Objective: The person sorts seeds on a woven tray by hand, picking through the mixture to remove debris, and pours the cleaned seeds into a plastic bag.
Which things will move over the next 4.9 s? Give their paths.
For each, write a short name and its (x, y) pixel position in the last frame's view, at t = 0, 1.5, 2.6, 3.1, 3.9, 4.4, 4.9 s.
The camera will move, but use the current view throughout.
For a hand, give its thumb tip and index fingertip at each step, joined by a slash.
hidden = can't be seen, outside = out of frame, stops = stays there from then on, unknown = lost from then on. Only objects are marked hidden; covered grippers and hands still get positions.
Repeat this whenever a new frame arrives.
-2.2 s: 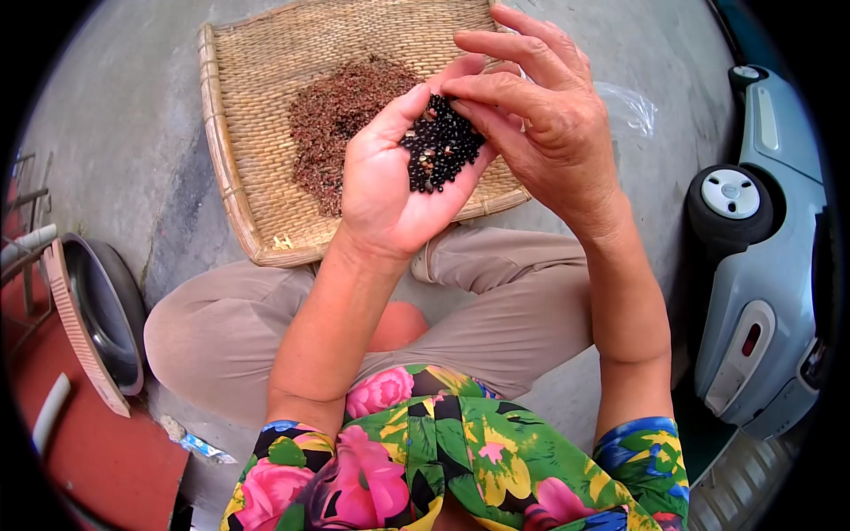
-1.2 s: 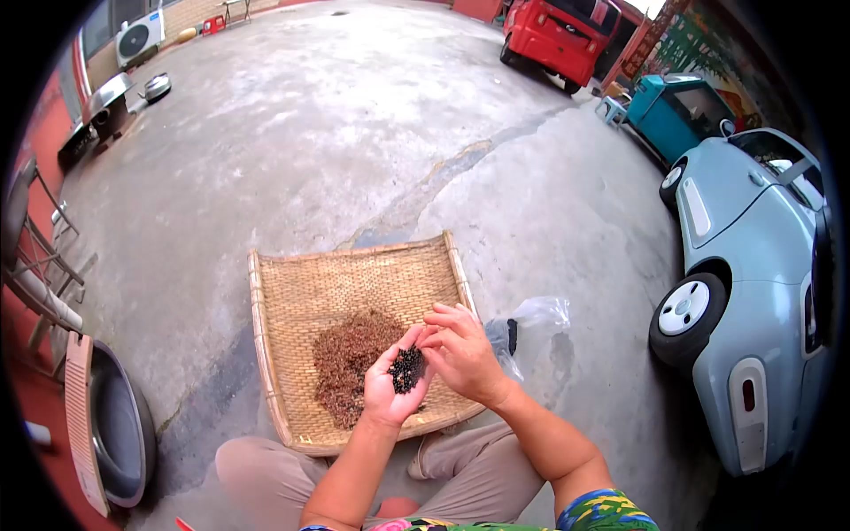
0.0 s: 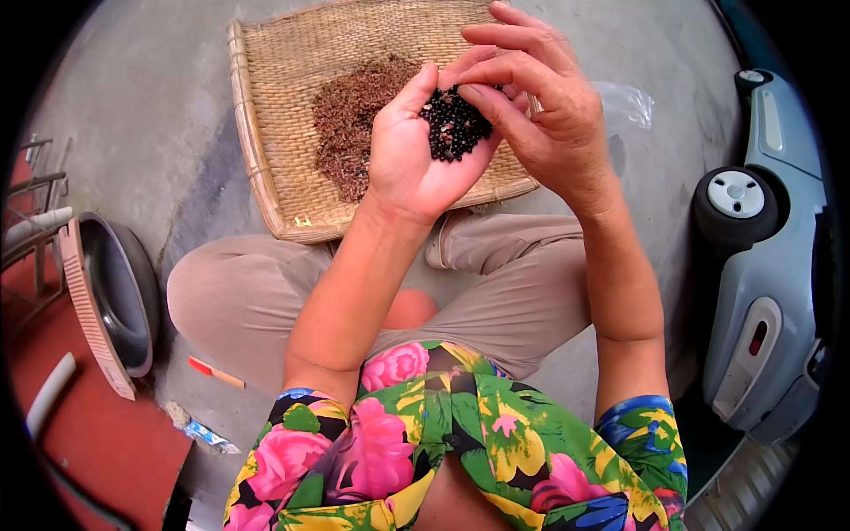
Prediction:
handful of black seeds: (456, 123) (452, 111) (444, 109) (450, 108) (444, 106) (428, 105) (425, 105)
left hand: (422, 59)/(484, 36) (413, 58)/(479, 47) (401, 60)/(469, 38) (412, 59)/(471, 44) (403, 58)/(468, 41) (388, 60)/(457, 36) (389, 58)/(429, 48)
right hand: (474, 88)/(473, 71) (501, 44)/(504, 42) (477, 74)/(473, 62) (552, 27)/(557, 17) (491, 54)/(496, 54) (456, 96)/(456, 88) (449, 105)/(451, 87)

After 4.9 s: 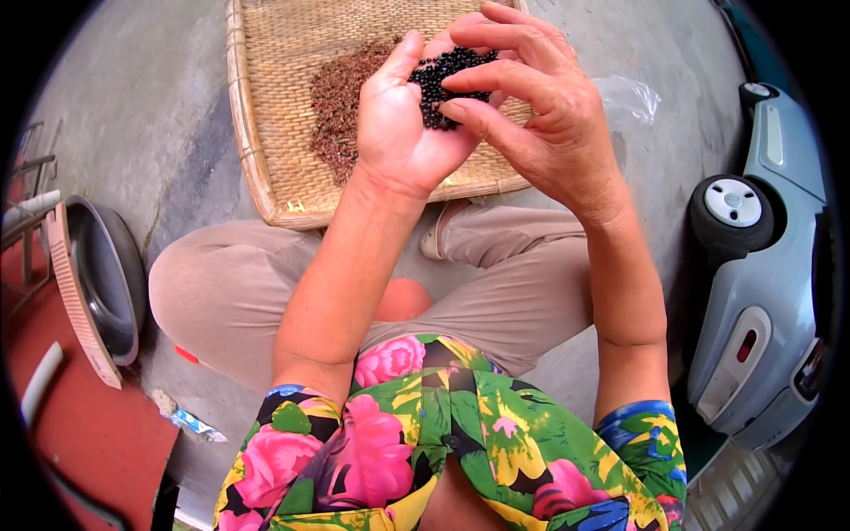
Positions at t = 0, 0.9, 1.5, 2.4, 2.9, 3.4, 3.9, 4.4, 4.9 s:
handful of black seeds: (444, 86) (455, 90) (458, 91) (453, 82) (450, 85) (464, 84) (449, 87) (454, 77) (456, 77)
left hand: (407, 32)/(455, 25) (418, 28)/(486, 15) (420, 31)/(494, 19) (404, 30)/(477, 11) (415, 28)/(482, 17) (412, 28)/(490, 7) (410, 30)/(480, 0) stops
right hand: (475, 88)/(480, 68) (502, 52)/(506, 45) (492, 61)/(493, 40) (529, 40)/(533, 24) (487, 73)/(486, 54) (527, 30)/(537, 29) (488, 68)/(477, 49) (516, 50)/(512, 41) (511, 44)/(514, 38)

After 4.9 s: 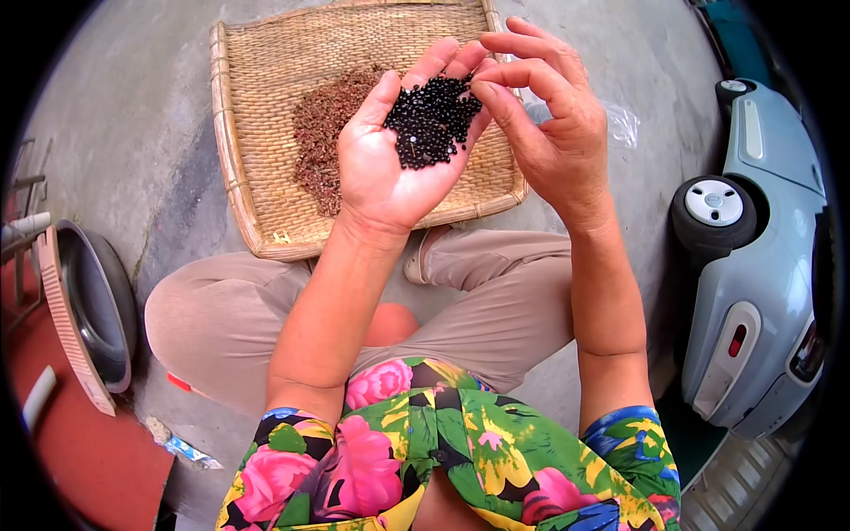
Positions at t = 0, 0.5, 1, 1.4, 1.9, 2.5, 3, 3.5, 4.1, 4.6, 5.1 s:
handful of black seeds: (432, 119) (440, 125) (438, 123) (430, 119) (431, 119) (416, 113) (417, 112) (421, 118) (423, 115) (421, 119) (417, 112)
right hand: (483, 86)/(486, 81) (474, 84)/(463, 61) (497, 75)/(501, 69) (510, 70)/(516, 66) (490, 81)/(489, 75) (501, 72)/(506, 64) (510, 71)/(518, 69) (464, 111)/(458, 88) (469, 101)/(476, 94) (458, 107)/(463, 100) (513, 81)/(512, 64)

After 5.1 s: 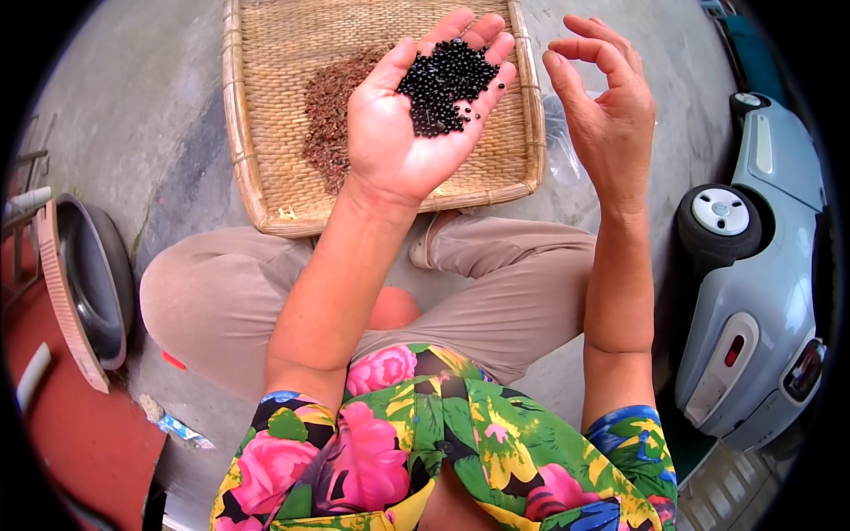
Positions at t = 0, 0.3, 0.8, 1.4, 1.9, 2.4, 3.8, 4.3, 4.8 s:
left hand: (407, 37)/(469, 11) (417, 43)/(480, 17) (414, 40)/(484, 11) (416, 43)/(479, 15) (419, 44)/(471, 29) (418, 45)/(485, 20) (414, 37)/(478, 17) (401, 39)/(469, 14) (402, 40)/(468, 17)
right hand: (546, 63)/(546, 47) (473, 99)/(461, 77) (490, 105)/(486, 83) (485, 106)/(477, 78) (490, 111)/(480, 79) (482, 111)/(472, 82) (571, 59)/(569, 69) (477, 94)/(491, 96) (482, 112)/(466, 85)

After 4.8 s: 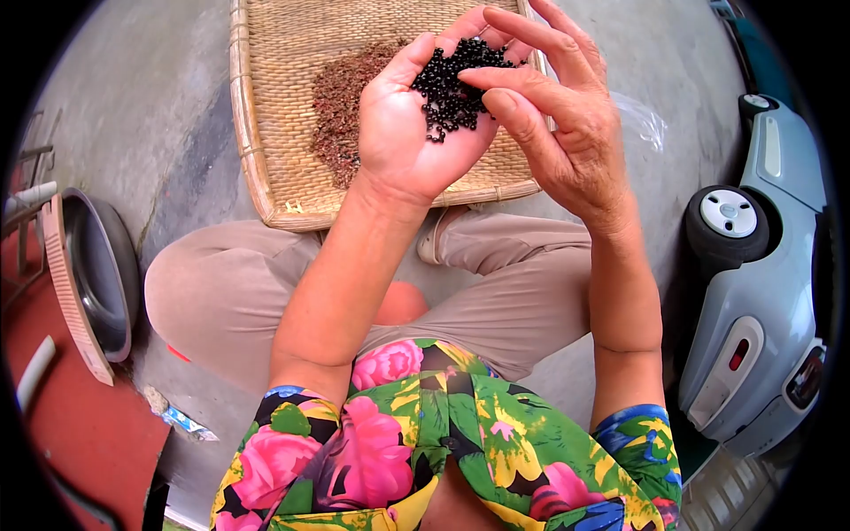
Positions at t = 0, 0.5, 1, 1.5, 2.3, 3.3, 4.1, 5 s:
handful of black seeds: (456, 86) (467, 89) (479, 96) (468, 93) (471, 97) (547, 102) (670, 149) (610, 129)
left hand: (411, 33)/(478, 10) (425, 41)/(487, 24) (446, 47)/(507, 32) (443, 45)/(505, 25) (443, 45)/(501, 26) (530, 47)/(588, 46) (732, 142)/(713, 102) (554, 80)/(562, 68)
right hand: (492, 107)/(477, 79) (498, 120)/(486, 91) (519, 83)/(519, 82) (490, 121)/(487, 102) (507, 101)/(510, 83) (715, 90)/(676, 51) (655, 116)/(664, 101) (629, 120)/(623, 95)

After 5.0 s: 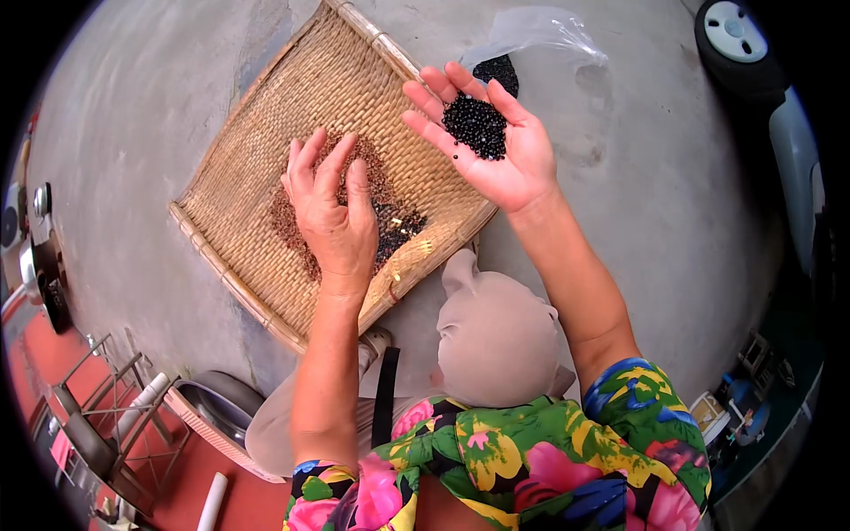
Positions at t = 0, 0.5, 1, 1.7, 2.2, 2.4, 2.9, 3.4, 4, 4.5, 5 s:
handful of black seeds: (475, 126) (426, 141) (461, 140) hidden hidden hidden hidden hidden hidden hidden hidden
handful of black seeds: (393, 231) (393, 231) (393, 231) (393, 231) (386, 235) (389, 235) (372, 254) (360, 191) (375, 169) stops
left hand: (356, 160)/(350, 139) (388, 139)/(389, 121) (310, 147)/(318, 137) (299, 225)/(292, 221) (359, 253)/(355, 242) (364, 252)/(361, 239) (350, 239)/(359, 236) (293, 183)/(318, 151) (301, 163)/(333, 124) (299, 166)/(326, 127) (305, 163)/(336, 126)
right hand: (495, 82)/(452, 65) (434, 96)/(386, 93) (475, 94)/(427, 84) (463, 134)/(454, 118) (396, 226)/(390, 224) (392, 232)/(384, 229) (358, 268)/(344, 259) (349, 166)/(345, 156) (360, 172)/(348, 164) (353, 163)/(347, 157) (352, 171)/(343, 165)

